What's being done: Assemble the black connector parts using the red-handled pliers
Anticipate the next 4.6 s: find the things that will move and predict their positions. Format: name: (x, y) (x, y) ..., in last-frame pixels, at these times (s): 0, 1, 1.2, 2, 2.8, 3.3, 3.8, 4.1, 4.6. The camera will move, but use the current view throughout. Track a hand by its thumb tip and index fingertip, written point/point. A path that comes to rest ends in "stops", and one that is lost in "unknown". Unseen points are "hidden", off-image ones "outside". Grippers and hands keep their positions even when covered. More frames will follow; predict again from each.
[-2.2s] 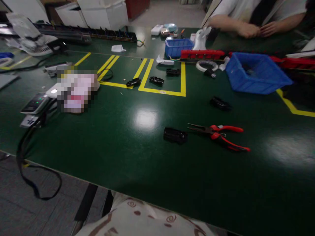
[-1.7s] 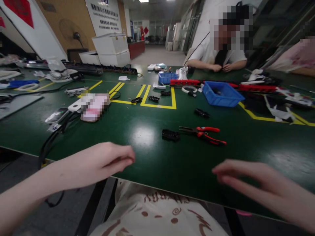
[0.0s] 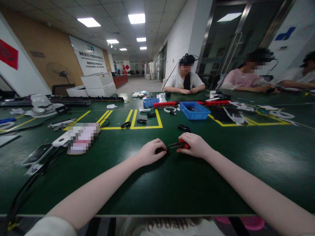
red-handled needle-nose pliers: (183, 145) (183, 143) (181, 144) (181, 144) (183, 142) (182, 141) (182, 141) (181, 143) (183, 137)
black plastic connector: (163, 151) (165, 152) (164, 152) (162, 153) (163, 150) (163, 149) (161, 148) (161, 147) (159, 146)
left hand: (165, 152)/(167, 152) (165, 156)/(170, 149) (166, 157)/(169, 150) (164, 157)/(168, 152) (158, 150)/(167, 145) (162, 150)/(167, 144) (162, 148)/(166, 143) (162, 149)/(167, 142) (161, 150)/(165, 144)
right hand: (176, 151)/(177, 141) (182, 140)/(182, 142) (180, 140)/(182, 143) (180, 141)/(182, 143) (185, 146)/(182, 136) (182, 145)/(181, 136) (188, 147)/(186, 136) (184, 149)/(186, 143) (190, 140)/(186, 132)

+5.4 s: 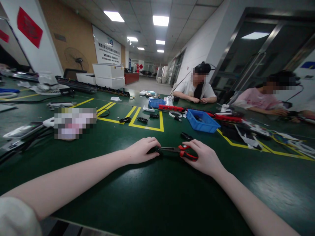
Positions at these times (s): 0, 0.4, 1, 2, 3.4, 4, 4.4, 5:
right hand: (183, 156)/(182, 145) (184, 156)/(182, 146) (184, 157)/(183, 146) (183, 158)/(182, 147) (181, 157)/(183, 146) (179, 158)/(181, 149) (179, 159)/(182, 152) (182, 161)/(183, 152)

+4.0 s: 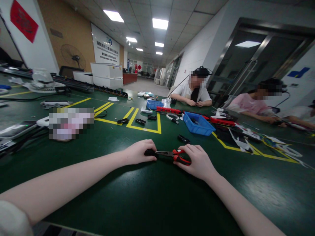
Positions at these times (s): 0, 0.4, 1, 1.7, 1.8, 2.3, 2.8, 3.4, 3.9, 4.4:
left hand: (156, 159)/(156, 154) (155, 161)/(156, 153) (156, 160)/(159, 153) (155, 159)/(162, 154) (155, 159)/(162, 154) (155, 159)/(163, 154) (155, 159)/(164, 152) (155, 160)/(162, 154) stops

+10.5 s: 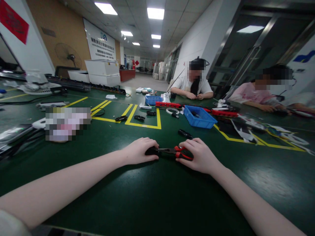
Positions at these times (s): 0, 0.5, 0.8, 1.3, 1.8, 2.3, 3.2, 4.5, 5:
left hand: (157, 158)/(158, 150) (155, 149)/(157, 151) (156, 150)/(158, 152) (155, 149)/(158, 152) (155, 147)/(157, 150) stops

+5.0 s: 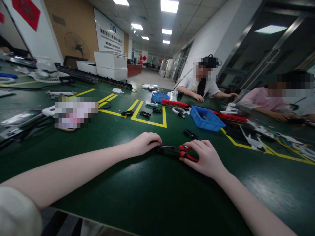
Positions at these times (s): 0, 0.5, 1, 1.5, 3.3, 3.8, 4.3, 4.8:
black plastic connector: (159, 148) (159, 148) (159, 148) (159, 149) (152, 144) (152, 144) (152, 144) (151, 147)

